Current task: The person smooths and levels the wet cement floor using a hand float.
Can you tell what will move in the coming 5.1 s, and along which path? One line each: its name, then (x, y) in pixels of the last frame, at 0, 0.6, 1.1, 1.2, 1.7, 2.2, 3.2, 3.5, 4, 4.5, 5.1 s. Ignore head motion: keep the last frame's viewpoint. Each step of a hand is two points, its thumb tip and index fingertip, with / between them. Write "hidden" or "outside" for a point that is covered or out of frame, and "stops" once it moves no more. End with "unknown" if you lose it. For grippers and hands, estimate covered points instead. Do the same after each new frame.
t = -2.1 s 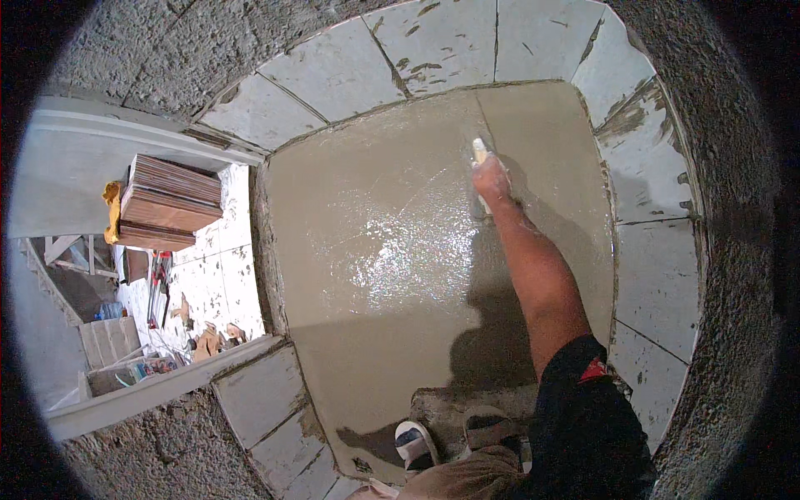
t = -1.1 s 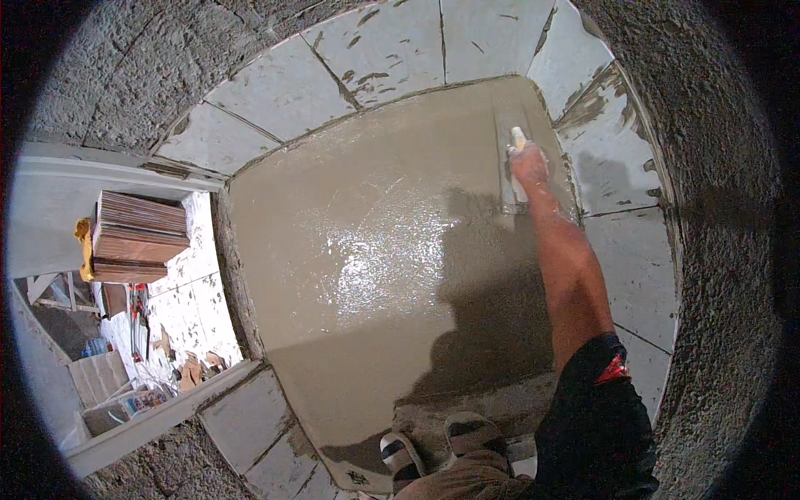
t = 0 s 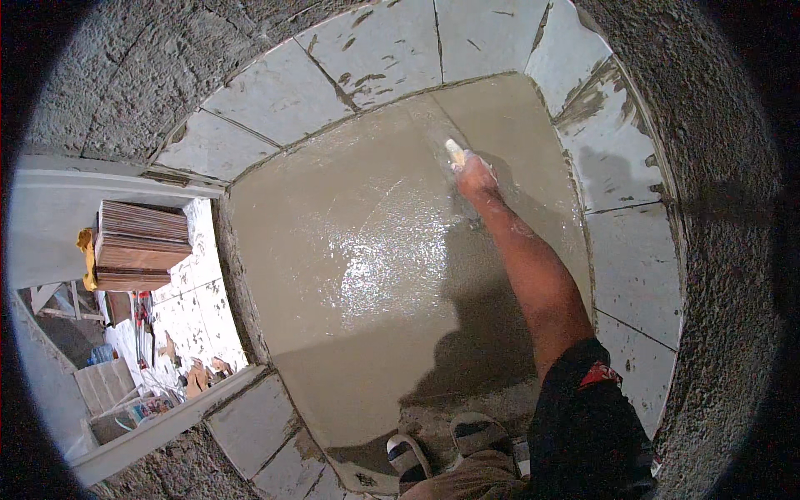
long hand float with cream handle: (450, 156) (517, 139) (479, 148) (473, 150) (440, 156) (527, 143) (538, 132) (527, 136) (529, 137) (480, 148) (531, 149)
right hand: (456, 168)/(467, 160) (522, 142)/(529, 139) (484, 152)/(496, 147) (475, 156)/(486, 152) (447, 169)/(457, 160) (525, 147)/(534, 145) (543, 132)/(547, 132) (536, 146)/(543, 141) (534, 143)/(539, 138) (487, 153)/(497, 145) (533, 156)/(540, 151)

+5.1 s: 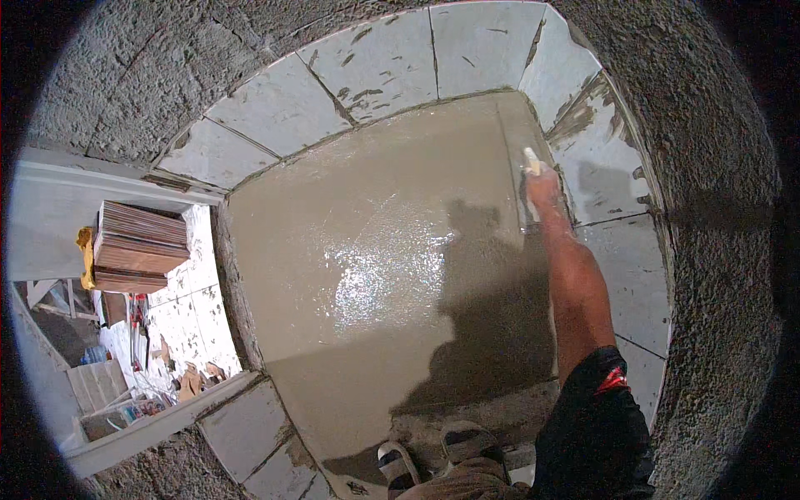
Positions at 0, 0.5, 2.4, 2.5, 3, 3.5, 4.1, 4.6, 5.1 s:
long hand float with cream handle: (526, 164) (467, 171) (557, 272) (540, 267) (389, 307) (401, 294) (408, 185) (361, 196) (348, 257)
left hand: outside outside outside outside outside (148, 495)/(121, 478) (100, 414)/(70, 404) (112, 431)/(84, 422) (122, 460)/(101, 455)
right hand: (528, 171)/(534, 167) (475, 179)/(488, 172) (562, 290)/(572, 281) (547, 285)/(557, 277) (427, 332)/(431, 312) (410, 324)/(422, 304) (407, 193)/(418, 187) (358, 201)/(370, 195) (353, 273)/(359, 274)

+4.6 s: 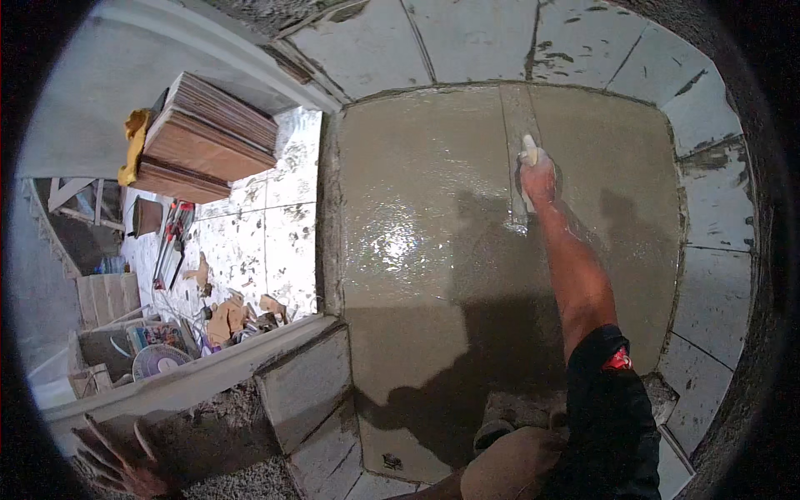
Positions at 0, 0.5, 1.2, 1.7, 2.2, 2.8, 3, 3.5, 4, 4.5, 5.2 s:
long hand float with cream handle: (525, 154) (501, 211) (517, 241) (495, 179) (412, 165) (384, 162) (405, 159) (374, 168) (374, 161) (425, 155) (371, 162)
left hand: (131, 384)/(85, 373) (137, 424)/(105, 418) (142, 421)/(93, 419) (162, 365)/(91, 360) (470, 303)/(465, 267) (434, 312)/(436, 272) (443, 294)/(443, 255) (440, 295)/(434, 257) (430, 292)/(423, 242) (473, 299)/(465, 260) (446, 293)/(445, 260)
right hand: (523, 158)/(532, 155) (504, 230)/(506, 232) (525, 257)/(535, 248) (489, 203)/(507, 203) (405, 177)/(415, 186) (374, 170)/(389, 179) (393, 166)/(408, 174) (365, 177)/(378, 183) (361, 171)/(376, 176) (415, 166)/(428, 173) (364, 172)/(376, 179)

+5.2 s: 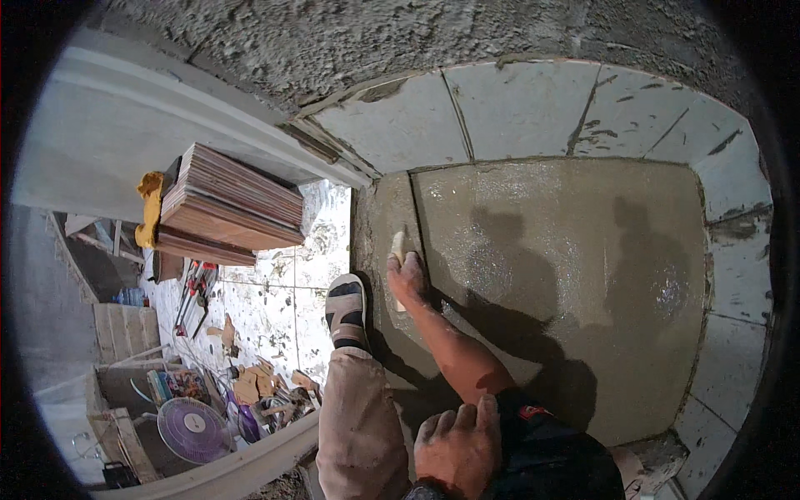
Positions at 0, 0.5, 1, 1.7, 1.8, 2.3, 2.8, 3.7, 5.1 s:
long hand float with cream handle: (400, 244) (434, 239) (490, 235) (470, 235) (481, 236) (572, 234) (637, 232) (672, 233) (678, 262)
left hand: (485, 424)/(486, 393) (488, 427)/(485, 402) (522, 405)/(508, 385) (522, 396)/(515, 377) (512, 400)/(503, 385) (509, 407)/(501, 391) (500, 415)/(495, 392) (490, 427)/(481, 395) (535, 419)/(530, 396)
right hand: (393, 256)/(405, 260) (421, 252)/(436, 257) (486, 248)/(496, 253) (464, 251)/(476, 254) (475, 252)/(484, 255) (571, 245)/(572, 250) (644, 242)/(638, 252) (676, 242)/(669, 247) (682, 278)/(676, 277)

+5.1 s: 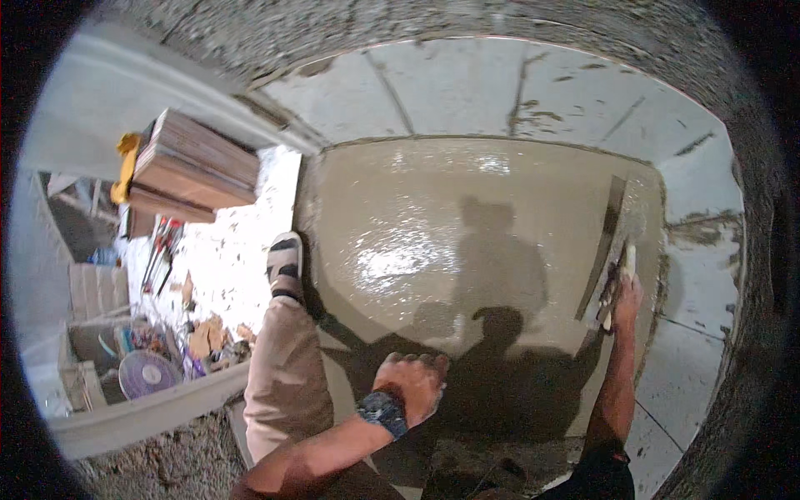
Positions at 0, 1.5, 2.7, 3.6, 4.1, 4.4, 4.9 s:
long hand float with cream handle: (624, 256) (361, 286) (331, 257) (331, 232) (442, 210) (542, 227) (384, 217)
left hand: (439, 389)/(437, 365) (411, 362)/(415, 339) (361, 383)/(364, 361) (354, 372)/(354, 357) (402, 353)/(403, 334) (408, 360)/(408, 348) (408, 350)/(407, 340)
right hand: (626, 273)/(621, 272) (355, 317)/(361, 318) (317, 278)/(330, 278) (321, 244)/(336, 246) (433, 225)/(444, 225) (532, 237)/(528, 243) (378, 236)/(386, 241)

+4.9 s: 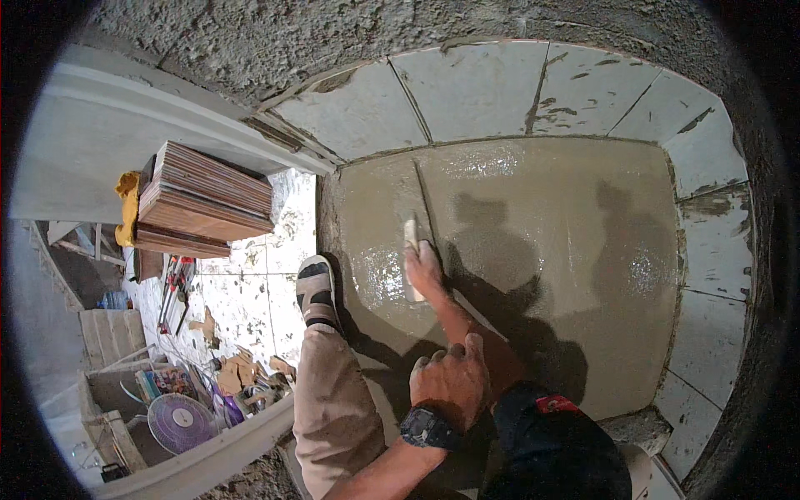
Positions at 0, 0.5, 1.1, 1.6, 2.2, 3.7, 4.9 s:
long hand float with cream handle: (411, 227) (431, 218) (446, 218) (504, 212) (479, 288) (481, 333) (431, 349)
left hand: (471, 360)/(466, 351) (468, 366)/(461, 347) (469, 366)/(462, 361) (472, 365)/(464, 355) (441, 367)/(434, 351) (308, 291)/(308, 289) (311, 309)/(300, 301)
right hand: (408, 248)/(415, 252) (430, 233)/(441, 234) (447, 231)/(456, 233) (503, 223)/(507, 227) (490, 321)/(490, 309) (514, 377)/(514, 366) (459, 383)/(462, 374)

